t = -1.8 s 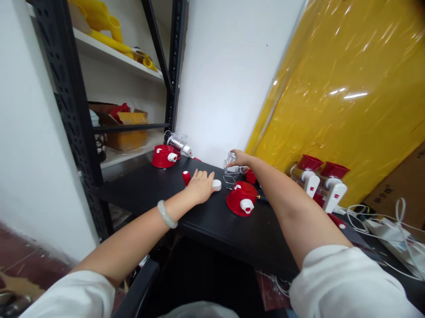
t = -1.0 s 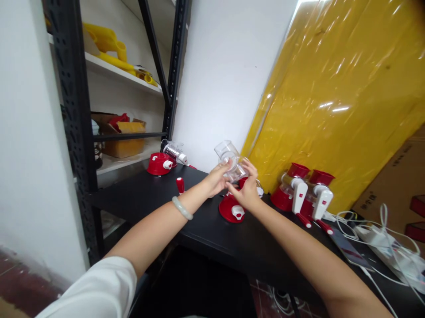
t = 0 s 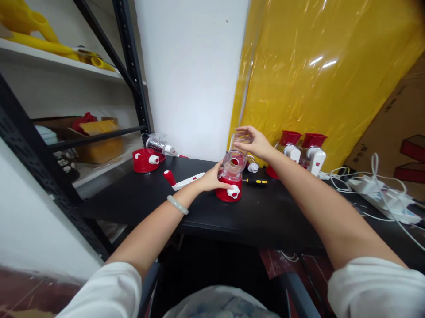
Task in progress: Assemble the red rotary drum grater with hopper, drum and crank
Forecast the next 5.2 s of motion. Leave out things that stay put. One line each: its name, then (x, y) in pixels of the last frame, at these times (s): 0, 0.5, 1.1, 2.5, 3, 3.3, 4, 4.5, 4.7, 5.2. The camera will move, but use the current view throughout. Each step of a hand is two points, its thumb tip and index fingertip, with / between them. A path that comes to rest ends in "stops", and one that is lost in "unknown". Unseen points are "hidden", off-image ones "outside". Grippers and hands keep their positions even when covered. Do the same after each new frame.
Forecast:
left hand: (233, 188)/(229, 159) (233, 188)/(230, 164) (233, 187)/(230, 166) (233, 186)/(219, 158) (233, 186)/(218, 157) (233, 186)/(218, 156) (231, 184)/(215, 156) (224, 181)/(215, 156) (224, 181)/(214, 155) (223, 174)/(211, 151)
right hand: (233, 145)/(235, 132) (228, 147)/(229, 133) (228, 146)/(235, 136) (226, 144)/(232, 138) (223, 143)/(228, 141) (224, 143)/(227, 138) (229, 135)/(233, 133) (241, 155)/(243, 152) (243, 157)/(245, 154) (249, 157)/(251, 156)

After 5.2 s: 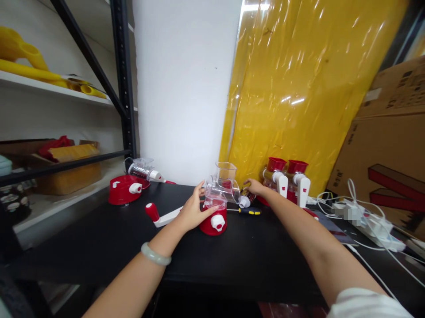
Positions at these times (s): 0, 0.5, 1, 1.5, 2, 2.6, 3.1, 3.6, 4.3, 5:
perforated metal grater drum: (246, 199) (252, 186) (242, 194) (228, 193) (225, 194) (218, 195) (217, 194) (223, 192) (228, 191) (227, 189)
white crank with red grip: (169, 216) (169, 216) (169, 216) (169, 216) (169, 216) (169, 216) (169, 216) (169, 216) (178, 198) (185, 182)
right hand: (241, 184)/(243, 182) (263, 175)/(262, 171) (257, 189)/(255, 186) (238, 198)/(240, 185) (240, 192)/(236, 182) (236, 190)/(233, 180) (230, 193)/(229, 178) (231, 199)/(237, 176) (232, 199)/(235, 180) (232, 198)/(237, 182)

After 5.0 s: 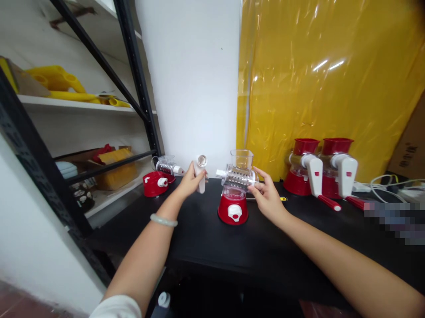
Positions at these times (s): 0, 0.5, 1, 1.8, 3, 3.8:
white crank with red grip: (201, 174) (205, 186) (211, 187) (211, 186) (206, 181) (206, 180)
left hand: (206, 171)/(204, 167) (212, 178)/(208, 177) (216, 181)/(215, 178) (215, 180)/(214, 177) (216, 182)/(208, 165) (215, 180)/(209, 163)

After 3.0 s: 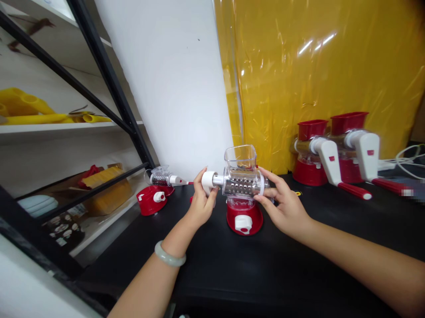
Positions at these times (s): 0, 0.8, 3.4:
left hand: (215, 188)/(204, 170) (215, 186)/(205, 167) (224, 164)/(230, 167)

